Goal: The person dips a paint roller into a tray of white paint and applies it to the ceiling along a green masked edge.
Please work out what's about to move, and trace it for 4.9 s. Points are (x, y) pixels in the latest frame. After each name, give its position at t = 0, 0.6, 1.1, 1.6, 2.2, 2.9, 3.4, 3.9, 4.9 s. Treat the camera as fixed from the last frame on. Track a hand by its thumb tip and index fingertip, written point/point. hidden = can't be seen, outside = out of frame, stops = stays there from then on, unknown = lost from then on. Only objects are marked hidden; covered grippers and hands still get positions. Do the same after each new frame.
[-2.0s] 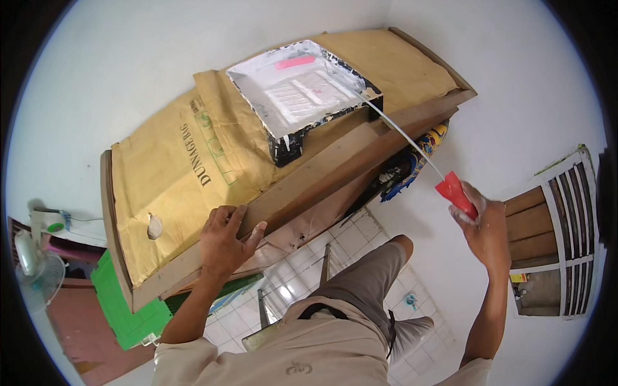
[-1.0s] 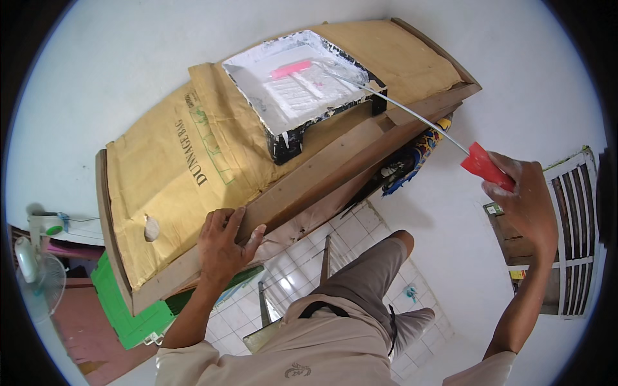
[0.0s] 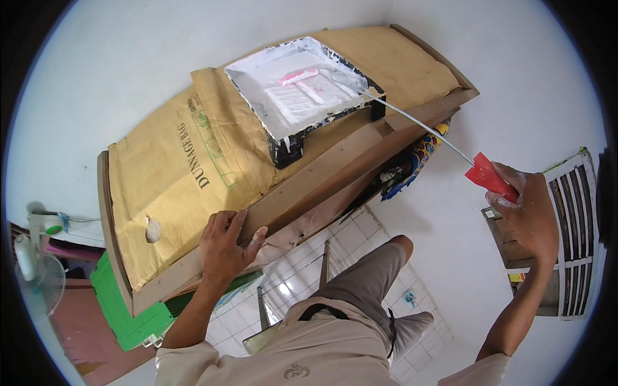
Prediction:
paint roller with red handle: (415, 121) (419, 124) (415, 132) (423, 163) (447, 184) (508, 168) (493, 116) (481, 80) (509, 26)
right hand: (496, 195)/(502, 168) (496, 206)/(502, 174) (489, 210)/(495, 181) (468, 251)/(476, 238) (426, 295)/(428, 284) (482, 255)/(484, 247) (480, 202)/(479, 189) (480, 170)/(476, 160) (521, 125)/(514, 121)

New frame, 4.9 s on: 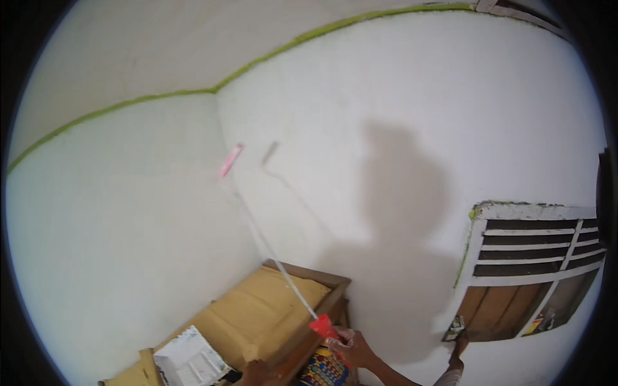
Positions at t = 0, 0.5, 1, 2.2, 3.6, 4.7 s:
paint roller with red handle: (273, 255) (273, 164) (266, 125) (298, 110) (238, 144) (187, 162)
left hand: (275, 376)/(262, 367) (286, 373)/(267, 363) stops
right hand: (327, 341)/(324, 338) (278, 246)/(275, 252) (261, 183)/(255, 191) (298, 153)/(294, 164) (231, 227)/(228, 238) (180, 271)/(180, 253)

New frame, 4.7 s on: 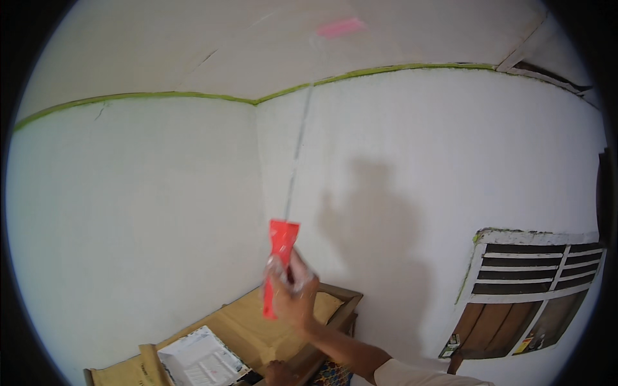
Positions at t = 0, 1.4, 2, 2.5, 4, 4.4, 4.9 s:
paint roller with red handle: (295, 169) (291, 159) (347, 145) (335, 159) (270, 271) (249, 353) (246, 343)
right hand: (270, 261)/(267, 246) (256, 246)/(253, 233) (333, 187)/(325, 198) (324, 201)/(318, 208) (318, 320)/(314, 306) (315, 354)/(298, 343) (310, 368)/(314, 362)

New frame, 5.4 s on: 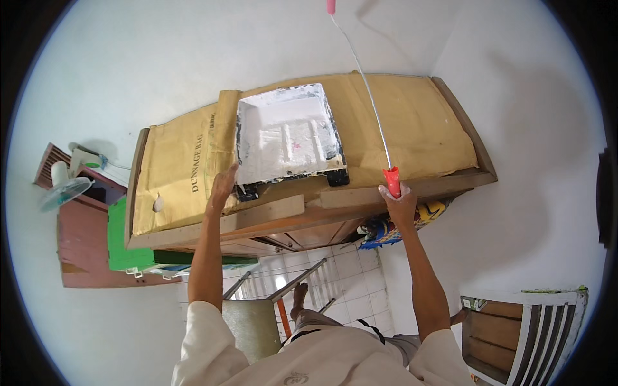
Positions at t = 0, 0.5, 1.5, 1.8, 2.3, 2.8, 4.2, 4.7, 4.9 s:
paint roller with red handle: (372, 101) (403, 107) (384, 97) (372, 114) (371, 144) (368, 150) (382, 170) (378, 175) (389, 184)
black paint tray coated in white paint: (288, 138) (303, 132) (320, 116) stops
left hand: (238, 165)/(231, 174) (253, 159)/(252, 173) (334, 212)/(330, 188) (337, 209)/(330, 189) (346, 208)/(335, 187) (346, 207)/(334, 189) stops
right hand: (385, 188)/(396, 194) (387, 187)/(395, 191) (391, 185)/(393, 193) (400, 210)/(406, 196) (411, 212)/(414, 189) (408, 211)/(409, 189) (427, 242)/(426, 216) (426, 265)/(424, 230) (434, 274)/(438, 239)

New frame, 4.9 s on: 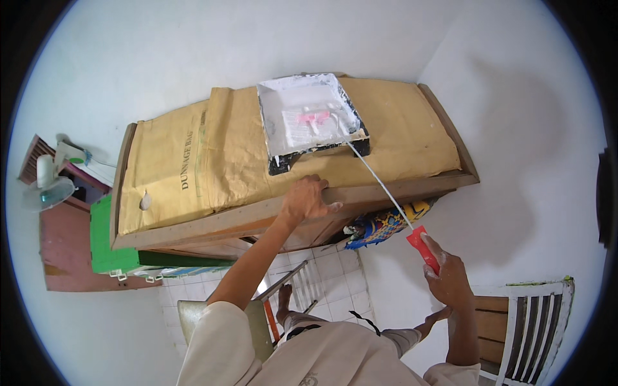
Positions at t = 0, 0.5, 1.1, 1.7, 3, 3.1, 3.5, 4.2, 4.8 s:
paint roller with red handle: (382, 185) (399, 174) (591, 120) hidden hidden hidden hidden hidden hidden
right hand: (428, 268)/(430, 236) (409, 270)/(409, 267) (559, 179)/(545, 167) unknown

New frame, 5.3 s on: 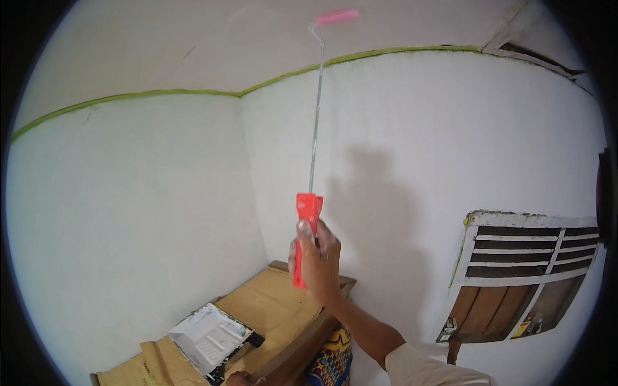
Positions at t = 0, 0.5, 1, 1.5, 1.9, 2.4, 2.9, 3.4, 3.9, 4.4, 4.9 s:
paint roller with red handle: (314, 151) (352, 126) (352, 149) (359, 146) (366, 145) (372, 125) (367, 138) (293, 158) (262, 167) (257, 173) (263, 161)
right hand: (302, 219)/(298, 230) (342, 156)/(340, 167) (347, 214)/(339, 224) (350, 217)/(343, 228) (359, 189)/(352, 202) (366, 156)/(362, 166) (358, 192)/(352, 200) (268, 267)/(267, 257) (251, 282)/(249, 269) (245, 283)/(240, 275) (249, 246)/(243, 253)

